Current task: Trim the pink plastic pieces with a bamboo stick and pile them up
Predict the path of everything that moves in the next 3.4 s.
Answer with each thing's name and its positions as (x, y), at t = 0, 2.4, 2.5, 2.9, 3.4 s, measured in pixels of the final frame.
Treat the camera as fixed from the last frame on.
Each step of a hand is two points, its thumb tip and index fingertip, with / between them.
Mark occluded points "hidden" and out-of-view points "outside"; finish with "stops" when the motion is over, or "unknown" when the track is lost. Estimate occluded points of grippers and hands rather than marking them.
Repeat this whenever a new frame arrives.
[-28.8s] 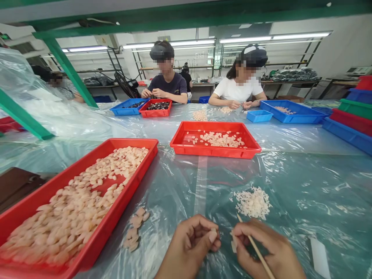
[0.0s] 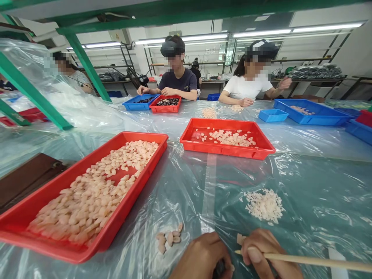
pink plastic piece: (232, 268) (224, 249) (225, 249) (226, 251) hidden
left hand: (222, 275)/(230, 278) (234, 257)/(224, 251) (234, 255)/(225, 251) (230, 258)/(228, 256) (214, 246)/(222, 245)

